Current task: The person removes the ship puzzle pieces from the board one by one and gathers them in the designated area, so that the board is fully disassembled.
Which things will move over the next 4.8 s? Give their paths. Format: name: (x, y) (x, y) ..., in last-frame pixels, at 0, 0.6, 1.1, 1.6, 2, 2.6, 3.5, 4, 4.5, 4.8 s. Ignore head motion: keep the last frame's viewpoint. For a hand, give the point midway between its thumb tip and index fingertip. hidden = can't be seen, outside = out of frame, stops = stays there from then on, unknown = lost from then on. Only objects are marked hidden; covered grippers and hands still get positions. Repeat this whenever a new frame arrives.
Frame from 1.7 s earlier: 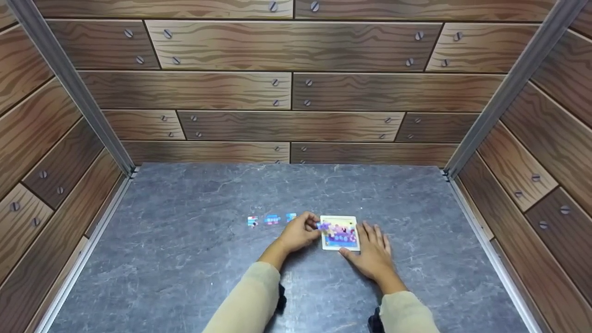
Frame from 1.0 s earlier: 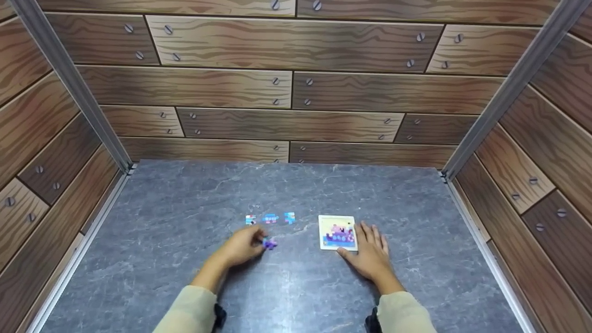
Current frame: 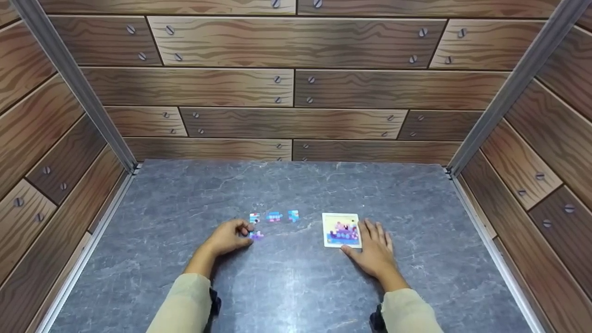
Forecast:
pink puzzle piece: (340, 228) (340, 228) (340, 228) (340, 228) (340, 228) (341, 230) (330, 218) (331, 219) (332, 226) (321, 229)
left hand: (262, 239) (262, 239) (263, 230) (333, 228) (343, 229) (345, 231) (337, 221) (336, 223) (337, 230) (326, 232)

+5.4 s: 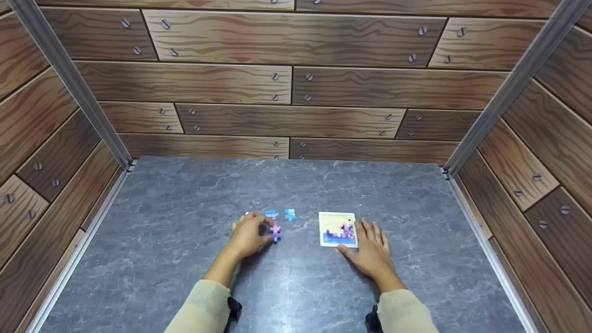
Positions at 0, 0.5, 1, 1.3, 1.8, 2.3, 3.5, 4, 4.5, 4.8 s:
left hand: (283, 235) (278, 236) (279, 236) (280, 236) (279, 236) (310, 226) (349, 228) stops

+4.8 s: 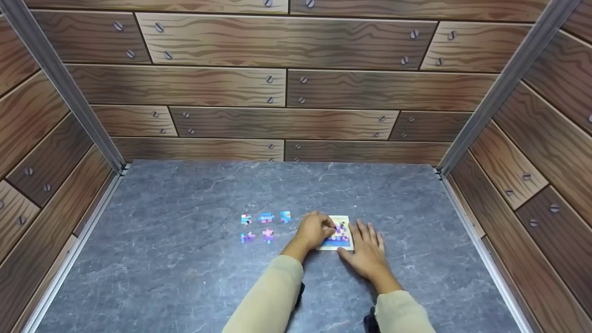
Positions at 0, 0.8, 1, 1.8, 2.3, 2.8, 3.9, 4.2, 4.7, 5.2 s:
pink and purple puzzle piece with dark spot: (341, 229) (341, 228) (341, 228) (336, 223) (326, 233) (289, 237) (288, 235) stops
left hand: (341, 232) (344, 229) (345, 230) (343, 226) (332, 234) (298, 239) (294, 236) (313, 236) (332, 242) (332, 243)

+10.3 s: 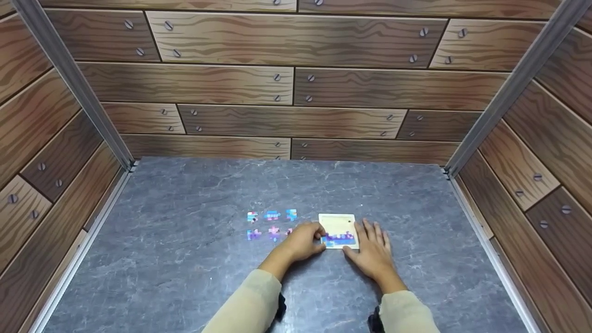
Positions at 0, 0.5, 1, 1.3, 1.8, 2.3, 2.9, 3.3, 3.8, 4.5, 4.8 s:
blue and purple corner puzzle piece: (327, 240) (319, 245) (263, 257) (257, 261) stops
left hand: (332, 244) (323, 247) (270, 259) (265, 263) (263, 265) (263, 266) (263, 265) (261, 264) (294, 246) (341, 241) (341, 243)

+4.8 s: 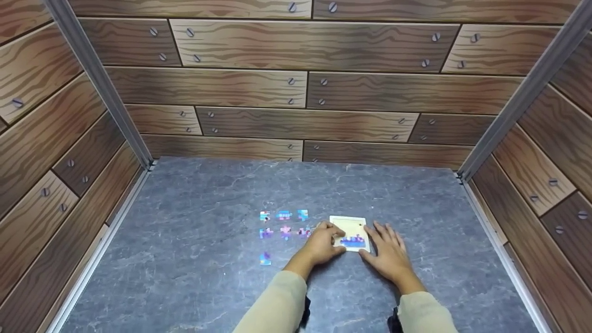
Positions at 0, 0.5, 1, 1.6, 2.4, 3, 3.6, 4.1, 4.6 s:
wide blue puzzle piece: (349, 242) (349, 242) (349, 242) (351, 243) (350, 240) (348, 242) (345, 243) (345, 246) (317, 253)
left hand: (351, 244) (352, 245) (356, 243) (354, 242) (352, 240) (353, 244) (350, 245) (350, 248) (324, 255)

